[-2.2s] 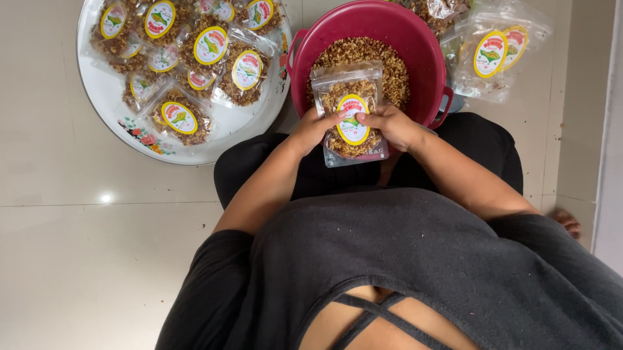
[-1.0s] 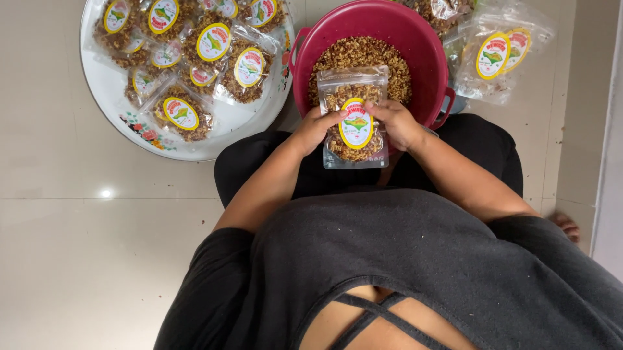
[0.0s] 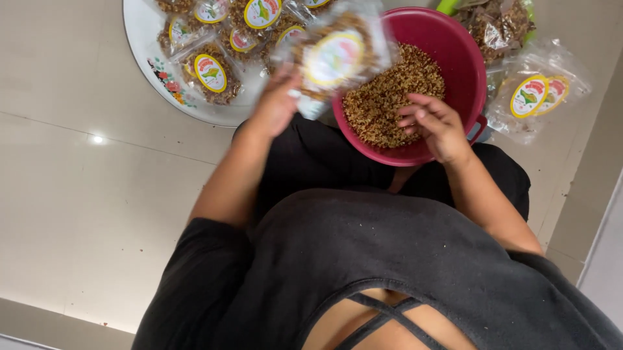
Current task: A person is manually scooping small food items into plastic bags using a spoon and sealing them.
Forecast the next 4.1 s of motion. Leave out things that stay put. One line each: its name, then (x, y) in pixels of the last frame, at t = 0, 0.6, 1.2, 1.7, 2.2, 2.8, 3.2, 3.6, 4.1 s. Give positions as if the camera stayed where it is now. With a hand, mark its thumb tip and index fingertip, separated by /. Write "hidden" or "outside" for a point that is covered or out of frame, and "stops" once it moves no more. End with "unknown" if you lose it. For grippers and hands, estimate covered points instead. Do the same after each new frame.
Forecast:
clear snack pouch with yellow oval label: (336, 56) (245, 88) (247, 83) stops
clear snack pouch with yellow oval label: (530, 95) (530, 95) (530, 95) (530, 95) (545, 90) (388, 102) (376, 121) (373, 128) (374, 131)
left hand: (301, 74)/(307, 59) (226, 91)/(216, 83) (280, 62)/(276, 51) (369, 123)/(371, 112) (364, 115)/(368, 111) (348, 79)/(392, 88) (346, 92)/(392, 108) (357, 110)/(391, 112) (366, 113)/(395, 111)
right hand: (417, 113)/(409, 96) (589, 92)/(593, 82) (501, 129)/(531, 98) (495, 128)/(526, 95) (535, 119)/(535, 102) (397, 149)/(397, 138) (390, 121)/(405, 96) (387, 106)/(401, 87) (393, 106)/(405, 88)

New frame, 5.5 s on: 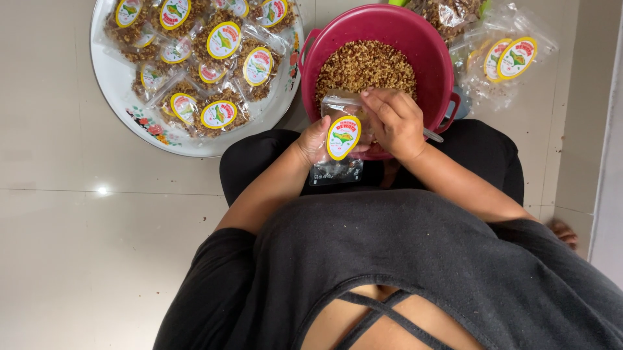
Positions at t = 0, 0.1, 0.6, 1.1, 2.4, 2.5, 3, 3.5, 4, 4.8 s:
clear snack pouch with yellow oval label: (343, 137) (343, 137) (343, 138) (345, 140) (377, 136) (375, 139) (366, 140) (327, 105) (332, 109) (337, 111)
metal spoon: (431, 135) (431, 135) (431, 135) (431, 135) (431, 135) (426, 132) (411, 121) (403, 116) (401, 108) (397, 94)
left hand: (326, 113)/(362, 115) (326, 113)/(363, 115) (330, 116)/(362, 116) (335, 125)/(367, 116) (353, 124)/(381, 122) (364, 120)/(394, 118) (360, 109)/(391, 112) (283, 87)/(334, 84) (287, 89)/(338, 90) (298, 89)/(343, 95)
right hand: (362, 103)/(361, 94) (365, 103)/(363, 95) (365, 102)/(365, 94) (369, 105)/(374, 107) (394, 125)/(399, 126) (393, 132)/(398, 131) (385, 131)/(381, 122) (411, 123)/(414, 122) (375, 135)/(372, 127) (404, 112)/(402, 95)

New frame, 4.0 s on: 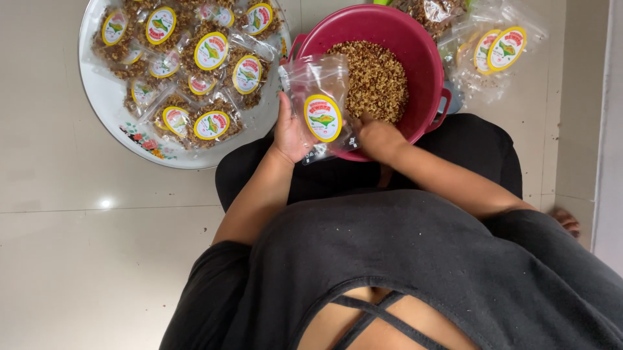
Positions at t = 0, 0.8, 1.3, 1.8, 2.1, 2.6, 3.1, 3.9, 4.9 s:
clear snack pouch with yellow oval label: (321, 113) (327, 114) (335, 119) (342, 124) (344, 126) (344, 126) (344, 125) (352, 137) (345, 126)
metal spoon: (391, 106) (385, 93) (386, 86) (388, 77) (395, 71) (388, 77) (386, 78) (398, 60) (388, 67)
left hand: (275, 96)/(326, 93) (285, 95)/(331, 98) (297, 93)/(338, 99) (308, 98)/(350, 108) (315, 98)/(353, 111) (314, 99)/(353, 110) (314, 98)/(352, 110) (326, 110)/(364, 124) (315, 100)/(354, 111)
right hand: (368, 135)/(364, 127) (395, 110)/(392, 92) (394, 102)/(398, 100) (397, 86)/(390, 77) (406, 78)/(400, 66) (402, 84)/(394, 73) (402, 85)/(394, 75) (415, 64)/(406, 56) (402, 73)/(395, 66)

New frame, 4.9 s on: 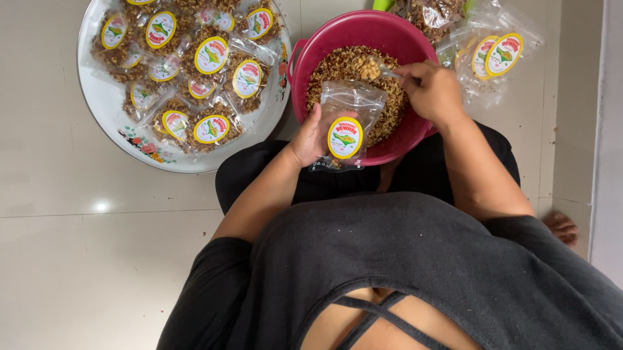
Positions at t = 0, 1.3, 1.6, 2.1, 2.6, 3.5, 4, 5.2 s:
metal spoon: (388, 72) (385, 79) (408, 67) (389, 105) (389, 94) (390, 81) (388, 82) (393, 84)
left hand: (316, 104)/(355, 115) (316, 105)/(353, 108) (322, 111)/(355, 112) (310, 102)/(345, 110) (314, 101)/(346, 111) (318, 105)/(355, 111) (317, 106)/(353, 111) (298, 107)/(350, 107)
right hand: (402, 78)/(396, 71) (403, 81)/(395, 77) (431, 72)/(418, 64) (396, 112)/(393, 103) (394, 98)/(390, 91) (406, 84)/(397, 77) (407, 85)/(396, 79) (405, 88)/(401, 84)

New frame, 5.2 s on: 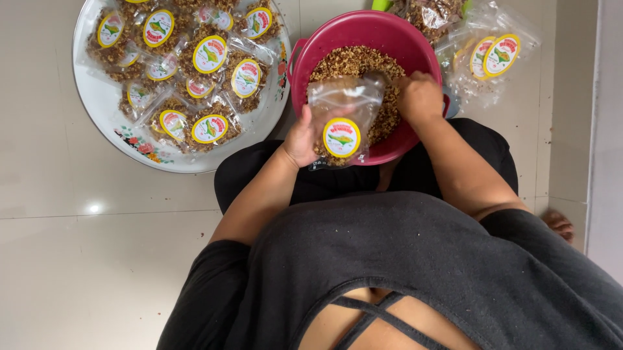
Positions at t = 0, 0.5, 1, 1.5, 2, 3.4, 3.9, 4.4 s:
metal spoon: (391, 83) (376, 105) (392, 69) (388, 73) (385, 75) hidden (381, 69) (384, 67)
left hand: (298, 105)/(349, 105) (298, 99)/(345, 101) (311, 100)/(351, 107) stops
right hand: (404, 87)/(400, 83) (368, 113)/(367, 111) (410, 74)/(397, 66) (411, 78)/(397, 71) (411, 79)/(396, 75) (364, 100)/(360, 97) (399, 72)/(384, 65) (405, 71)/(393, 61)

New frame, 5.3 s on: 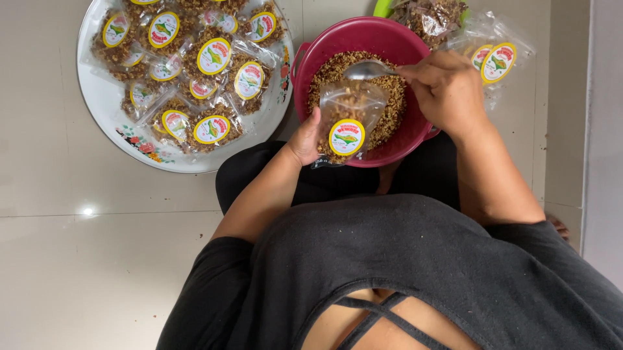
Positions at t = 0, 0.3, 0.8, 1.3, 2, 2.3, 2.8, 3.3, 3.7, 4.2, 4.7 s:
clear snack pouch with yellow oval label: (348, 130) (349, 141) (343, 129) (345, 129) (346, 130) (346, 130) (347, 131) (346, 127) (349, 134) (356, 142) (355, 141)
metal spoon: (386, 71) (398, 67) (394, 80) (391, 89) (388, 76) (386, 78) (395, 67) (397, 118) (432, 121) stops
left hand: (317, 110)/(350, 107) (315, 125)/(359, 116) (306, 108)/(346, 104) (311, 105)/(345, 101) (317, 106)/(351, 113) (316, 107)/(345, 104) (318, 109)/(346, 105) (329, 109)/(355, 121) (330, 105)/(362, 123) (344, 132)/(361, 114) (343, 127)/(355, 119)
right hand: (416, 74)/(399, 69) (422, 71)/(409, 64) (404, 101)/(403, 100) (400, 95)/(392, 88) (404, 81)/(394, 73) (404, 82)/(394, 75) (418, 73)/(406, 66) (397, 116)/(400, 111) (372, 114)/(369, 115) (370, 123)/(373, 121) (369, 119)/(372, 122)

